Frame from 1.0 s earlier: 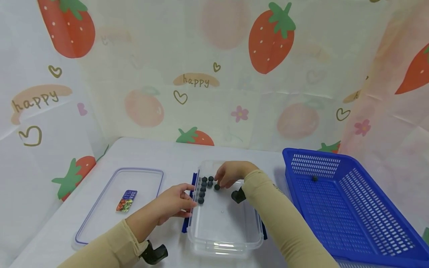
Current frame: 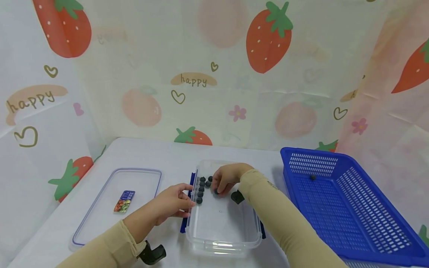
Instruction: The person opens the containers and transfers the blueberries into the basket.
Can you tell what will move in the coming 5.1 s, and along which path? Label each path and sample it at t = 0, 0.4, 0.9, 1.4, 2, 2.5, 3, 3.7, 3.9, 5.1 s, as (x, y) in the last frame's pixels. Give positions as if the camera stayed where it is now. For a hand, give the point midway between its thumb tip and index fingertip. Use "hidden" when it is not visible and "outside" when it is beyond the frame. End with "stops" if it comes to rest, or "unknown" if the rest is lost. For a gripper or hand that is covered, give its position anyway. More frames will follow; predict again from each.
dark blueberry: (217, 191) (213, 188) (227, 163) (278, 146) (300, 162) (303, 169) hidden hidden hidden (299, 189)
right hand: (214, 187) (211, 183) (226, 161) (272, 147) (293, 161) (296, 168) (293, 163) (236, 152) (225, 158) (209, 183)

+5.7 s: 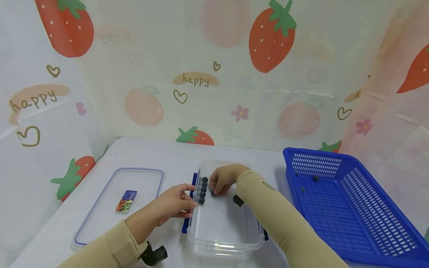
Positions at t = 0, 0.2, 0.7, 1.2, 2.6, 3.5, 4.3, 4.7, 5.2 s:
dark blueberry: (213, 192) (213, 192) (212, 187) (235, 161) (305, 165) hidden hidden hidden hidden
right hand: (212, 188) (212, 188) (211, 182) (234, 160) (298, 164) (279, 151) (226, 156) (213, 168) (213, 178)

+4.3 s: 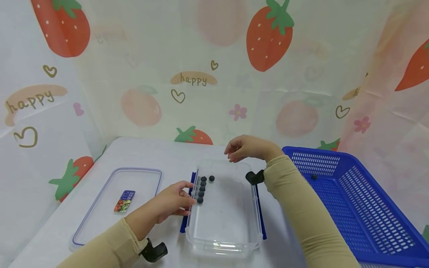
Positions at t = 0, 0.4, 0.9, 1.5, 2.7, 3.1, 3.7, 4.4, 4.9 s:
dark blueberry: (212, 178) (212, 178) (212, 178) (215, 185) (198, 219) stops
right hand: (225, 155) (212, 167) (212, 177) (213, 183) (207, 180) (206, 179) stops

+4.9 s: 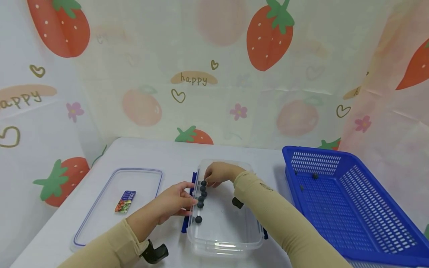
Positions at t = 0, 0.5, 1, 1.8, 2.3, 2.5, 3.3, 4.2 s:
dark blueberry: (204, 183) (203, 182) (202, 178) (226, 151) (281, 143) (298, 149) hidden hidden
right hand: (203, 179) (202, 178) (201, 176) (225, 151) (274, 143) (290, 150) (302, 164) (242, 146)

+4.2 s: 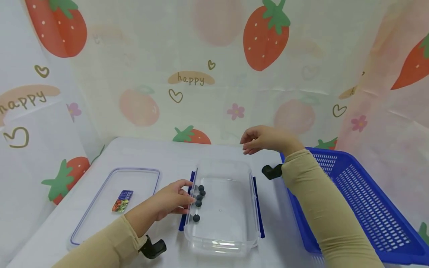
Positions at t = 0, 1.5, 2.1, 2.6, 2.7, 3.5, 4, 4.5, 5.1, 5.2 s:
dark blueberry: (201, 188) (201, 188) (201, 179) (200, 178) (201, 177) (240, 142) (291, 148) (305, 163) hidden hidden
right hand: (238, 146) (200, 182) (200, 177) (200, 175) (200, 174) (237, 143) (283, 147) (297, 161) (294, 155) (289, 151)

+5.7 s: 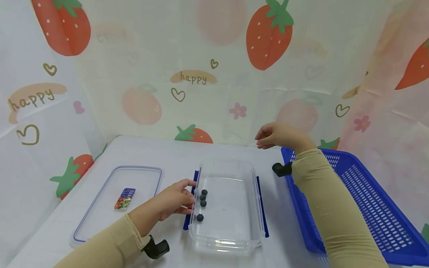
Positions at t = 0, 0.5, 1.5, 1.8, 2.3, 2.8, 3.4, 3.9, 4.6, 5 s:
dark blueberry: (204, 192) (204, 192) (205, 193) (204, 193) (204, 182) (206, 171) (222, 150) (268, 149) (304, 162) (306, 166)
right hand: (252, 142) (219, 157) (205, 187) (204, 189) (202, 181) (204, 171) (219, 153) (262, 150) (295, 162) (297, 166)

